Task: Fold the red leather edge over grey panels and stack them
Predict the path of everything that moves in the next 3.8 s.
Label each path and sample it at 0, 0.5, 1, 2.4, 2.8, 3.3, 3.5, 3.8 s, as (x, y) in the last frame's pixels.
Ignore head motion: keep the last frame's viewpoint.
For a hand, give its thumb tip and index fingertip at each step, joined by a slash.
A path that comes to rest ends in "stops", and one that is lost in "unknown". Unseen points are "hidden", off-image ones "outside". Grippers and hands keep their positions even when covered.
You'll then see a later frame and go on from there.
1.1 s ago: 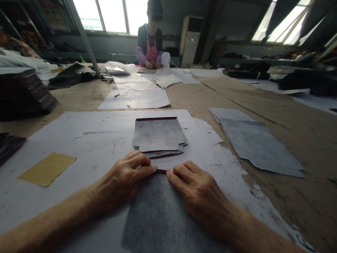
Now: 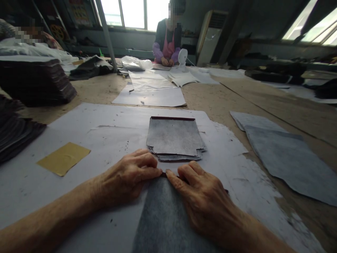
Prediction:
grey panel with red leather edge: (168, 219) (166, 218) (164, 219) (163, 226) (170, 214) (191, 213) (205, 209) (181, 138)
left hand: (149, 171)/(165, 176) (141, 196)/(164, 191) (144, 196)/(161, 191) (156, 182)/(170, 168) (155, 179)/(159, 185) (147, 169)/(144, 170) (151, 154)/(145, 158) (157, 113)/(157, 116)
right hand: (183, 186)/(167, 173) (185, 187)/(161, 170) (184, 186)/(157, 170) (179, 184)/(178, 186) (178, 185)/(180, 195) (209, 171)/(210, 178) (218, 155)/(220, 162) (195, 116)/(197, 119)

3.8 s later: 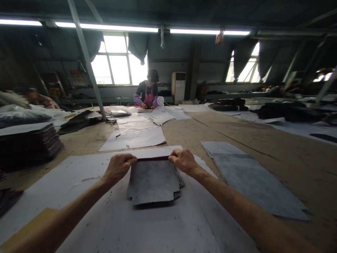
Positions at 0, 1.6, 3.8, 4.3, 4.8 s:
grey panel with red leather edge: (255, 183) (246, 176) hidden outside outside
left hand: (137, 158)/(138, 160) (174, 197)/(178, 186) (215, 179)/(216, 187) outside/(169, 226) outside/(161, 235)
right hand: (168, 155)/(171, 157) (253, 208)/(248, 200) unknown

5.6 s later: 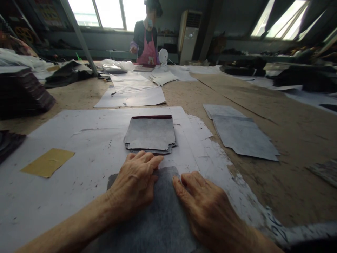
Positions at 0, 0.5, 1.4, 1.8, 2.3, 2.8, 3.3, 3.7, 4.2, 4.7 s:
grey panel with red leather edge: (158, 214) (157, 215) (154, 216) (153, 216) (154, 216) (155, 216) (147, 215) (144, 215) (132, 211) (124, 211)
left hand: (154, 174)/(165, 159) (159, 172)/(171, 173) (156, 175)/(170, 174) (155, 175)/(170, 174) (159, 176)/(168, 175) (157, 175)/(169, 176) (138, 173)/(153, 172) (143, 179)/(152, 178) (119, 175)/(137, 172) (122, 177)/(135, 175)
right hand: (188, 193)/(171, 182) (183, 169)/(175, 164) (186, 176)/(176, 174) (188, 172)/(177, 172) (191, 170)/(180, 167) (183, 173)/(172, 174) (177, 182)/(167, 177) (169, 184)/(159, 178) (156, 179)/(147, 175) (140, 180)/(135, 180)

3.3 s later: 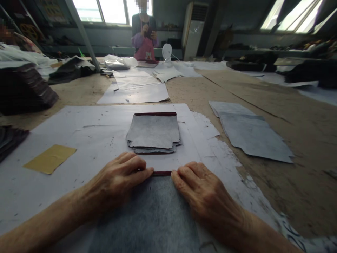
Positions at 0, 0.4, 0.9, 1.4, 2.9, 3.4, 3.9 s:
grey panel with red leather edge: (150, 218) (147, 217) (134, 213) (126, 212) (110, 176) (122, 205) (120, 211)
left hand: (140, 172)/(156, 172) (145, 180)/(155, 178) (121, 174)/(139, 171) (124, 177)/(138, 175) (104, 176)/(117, 169) (103, 208)/(117, 195) (103, 209)/(116, 199)
right hand: (183, 183)/(171, 177) (174, 185)/(162, 178) (160, 180)/(150, 175) (142, 180)/(137, 179) unknown

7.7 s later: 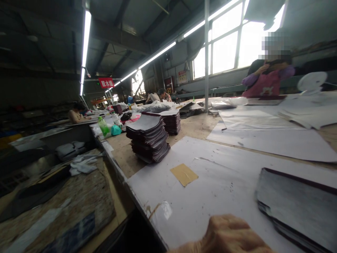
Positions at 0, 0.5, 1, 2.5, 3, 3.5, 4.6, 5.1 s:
grey panel with red leather edge: hidden hidden outside (314, 221) stops

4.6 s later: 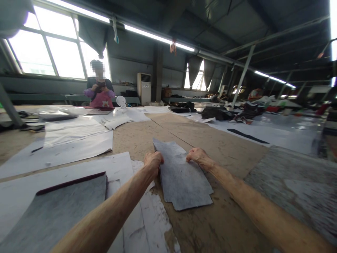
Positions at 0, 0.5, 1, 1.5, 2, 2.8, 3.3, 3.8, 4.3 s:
pile of flat grey panels: (182, 176) (183, 178) (187, 202) (185, 228) outside stops
left hand: (160, 151)/(158, 153) (159, 151)/(158, 153) (158, 168)/(159, 172) (142, 210)/(142, 192) outside (132, 240)/(141, 223) (134, 239)/(141, 224) outside/(158, 250) outside
right hand: (185, 155)/(187, 155) (183, 153)/(185, 153) (182, 159)/(183, 159) (181, 170)/(181, 169) unknown

